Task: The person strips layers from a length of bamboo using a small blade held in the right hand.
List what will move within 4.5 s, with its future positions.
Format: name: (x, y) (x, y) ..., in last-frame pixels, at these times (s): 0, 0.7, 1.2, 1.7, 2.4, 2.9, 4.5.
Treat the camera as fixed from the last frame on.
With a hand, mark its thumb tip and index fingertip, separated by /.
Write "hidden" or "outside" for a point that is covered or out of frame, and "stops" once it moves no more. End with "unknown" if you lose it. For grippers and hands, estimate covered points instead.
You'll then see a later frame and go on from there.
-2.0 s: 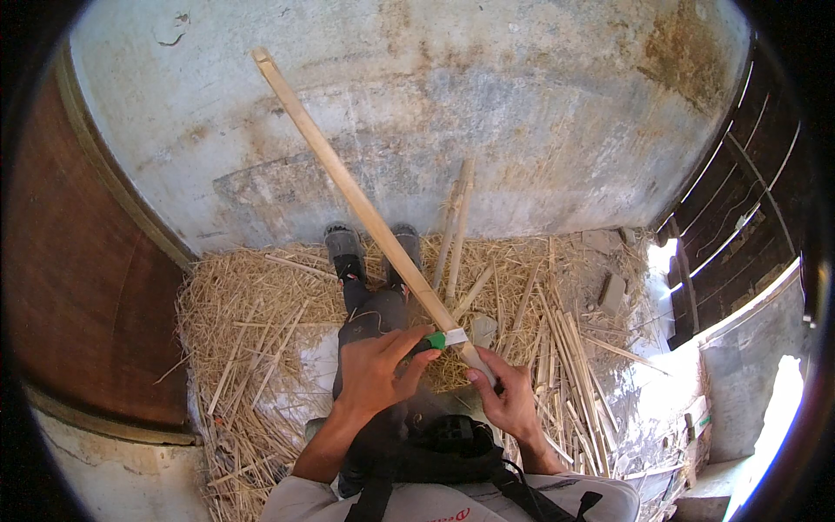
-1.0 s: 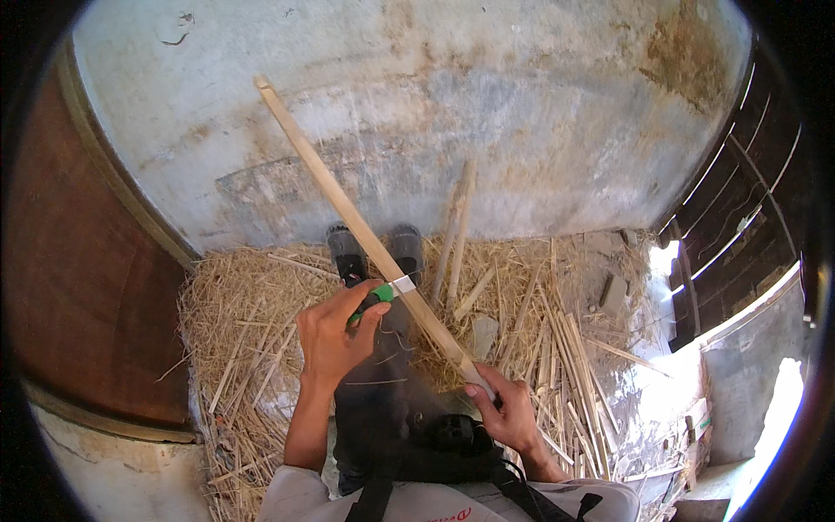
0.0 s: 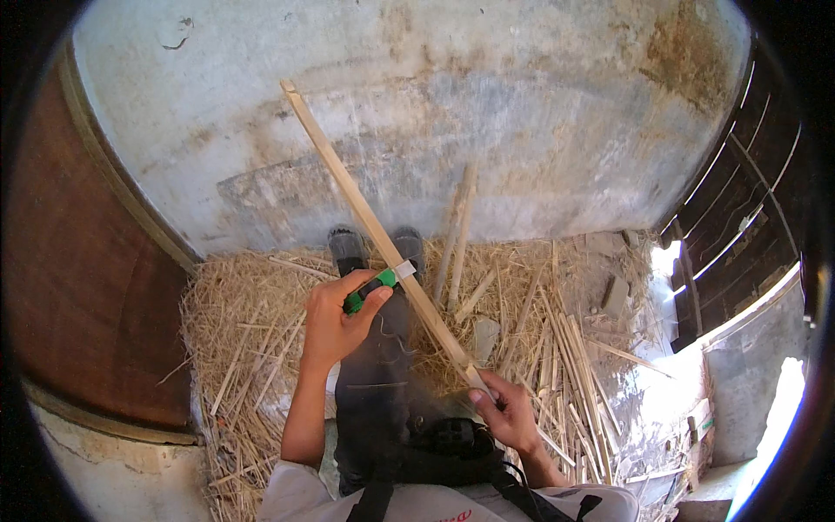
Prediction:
long pale bamboo strip: (382, 240) (346, 231) (348, 224) (360, 220) (389, 220) (361, 245) (390, 245)
green utility knife: (374, 286) (372, 305) (376, 306) (379, 308) (311, 294) (368, 317) (399, 323)
left hand: (389, 290)/(378, 278) (384, 308)/(374, 291) (385, 307)/(374, 292) (396, 306)/(382, 290) (336, 286)/(333, 288) (398, 306)/(392, 298) (428, 316)/(416, 318)
right hand: (473, 394)/(471, 377) (461, 366)/(459, 371) (464, 367)/(464, 386) (466, 370)/(461, 387) (483, 361)/(490, 359) (473, 366)/(482, 363) (438, 335)/(428, 348)

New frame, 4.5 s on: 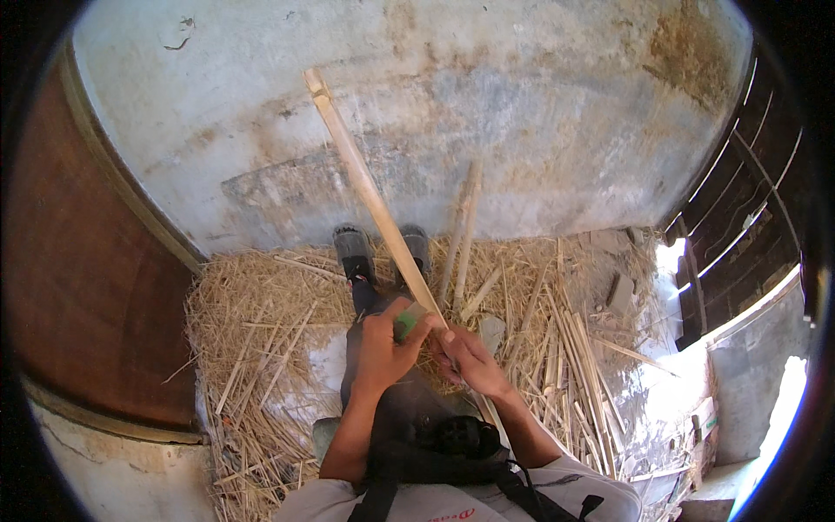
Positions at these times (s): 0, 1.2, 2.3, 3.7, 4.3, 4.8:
long pale bamboo strip: (395, 243) (443, 270) (455, 284) (415, 265) (416, 265) (423, 258)
green utility knife: (406, 321) (250, 315) (290, 284) (363, 335) (403, 336) (425, 344)
left hand: (434, 315)/(422, 316) (265, 297)/(272, 307) (309, 271)/(311, 274) (399, 322)/(391, 292) (421, 326)/(405, 309) (433, 352)/(439, 342)
right hand: (444, 334)/(435, 346) (494, 335)/(495, 347) (522, 337)/(527, 343) (475, 352)/(465, 365) (467, 349)/(453, 355) (475, 346)/(458, 360)

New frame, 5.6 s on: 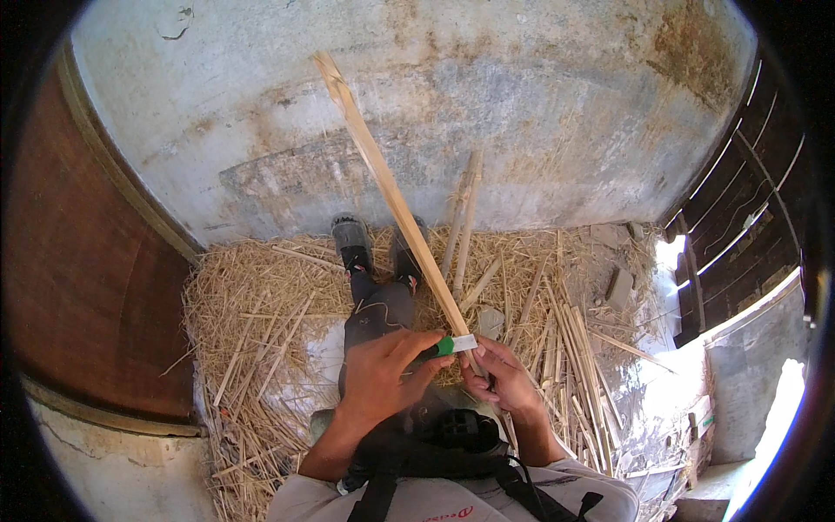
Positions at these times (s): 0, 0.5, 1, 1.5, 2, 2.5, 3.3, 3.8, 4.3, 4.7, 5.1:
long pale bamboo strip: (415, 243) (407, 241) (409, 242) (429, 253) (406, 242) (413, 242) (400, 264) (389, 298) (391, 294) (412, 271) (404, 286)
green utility knife: (437, 347) (435, 349) (439, 353) (387, 324) (438, 354) (441, 352) (385, 298) (298, 242) (293, 211) (264, 241) (271, 237)
left hand: (447, 360)/(437, 336) (443, 361)/(437, 337) (434, 356)/(428, 332) (399, 335)/(387, 309) (440, 368)/(435, 344) (438, 363)/(438, 339) (391, 305)/(382, 285) (326, 240)/(311, 225) (289, 206)/(288, 193) (285, 220)/(277, 201) (316, 216)/(293, 199)
right hand: (477, 342)/(460, 361) (475, 349)/(456, 359) (476, 358)/(462, 373) (483, 355)/(470, 376) (474, 352)/(457, 370) (477, 359)/(458, 367) (475, 369)/(464, 389) (472, 382)/(465, 403) (477, 382)/(470, 403) (488, 366)/(479, 385) (488, 370)/(478, 386)

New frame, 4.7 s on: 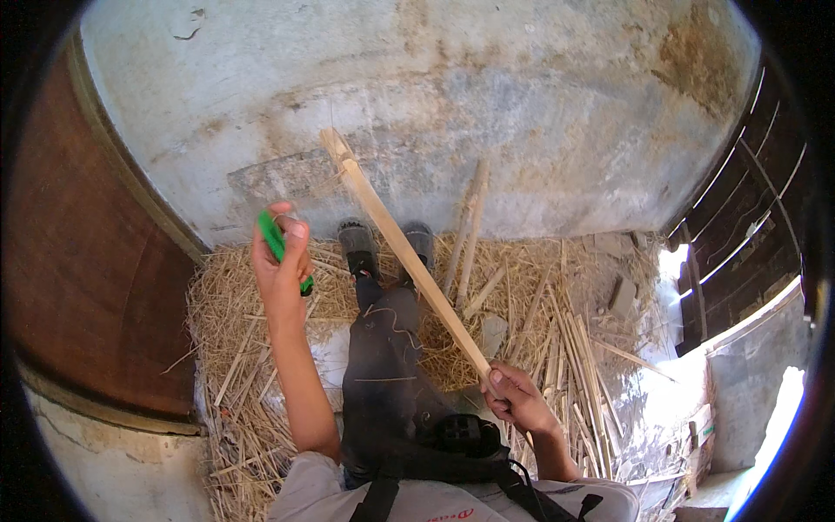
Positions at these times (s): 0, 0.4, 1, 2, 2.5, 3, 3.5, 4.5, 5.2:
long pale bamboo strip: (420, 277) (413, 291) (413, 292) (415, 274) (422, 271) (444, 256) (413, 273) (419, 267) (412, 275)
green utility knife: (277, 241) (283, 238) (279, 244) (401, 326) (410, 335) (417, 343) (405, 330) (437, 339) (421, 326)
left hand: (299, 222)/(290, 203) (329, 219)/(306, 202) (308, 218)/(311, 220) (447, 326)/(443, 304) (458, 340)/(451, 327) (451, 337)/(447, 332) (453, 332)/(444, 299) (443, 352)/(437, 321) (425, 337)/(418, 316)
right hand: (493, 371)/(483, 390) (492, 375)/(482, 391) (498, 372)/(487, 389) (478, 381)/(475, 372) (478, 372)/(480, 364) (482, 365)/(480, 356) (473, 381)/(468, 366) (475, 362)/(471, 350) (473, 370)/(472, 356)

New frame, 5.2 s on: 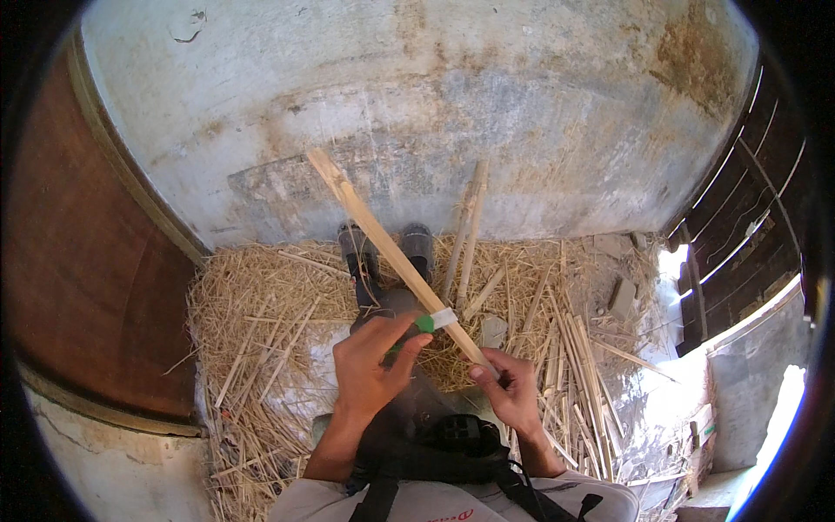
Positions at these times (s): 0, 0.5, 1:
long pale bamboo strip: (410, 275) (413, 270) (412, 294)
green utility knife: (419, 326) (423, 325) (369, 280)
left hand: (423, 337)/(415, 315) (425, 335)/(418, 313) (375, 285)/(362, 269)

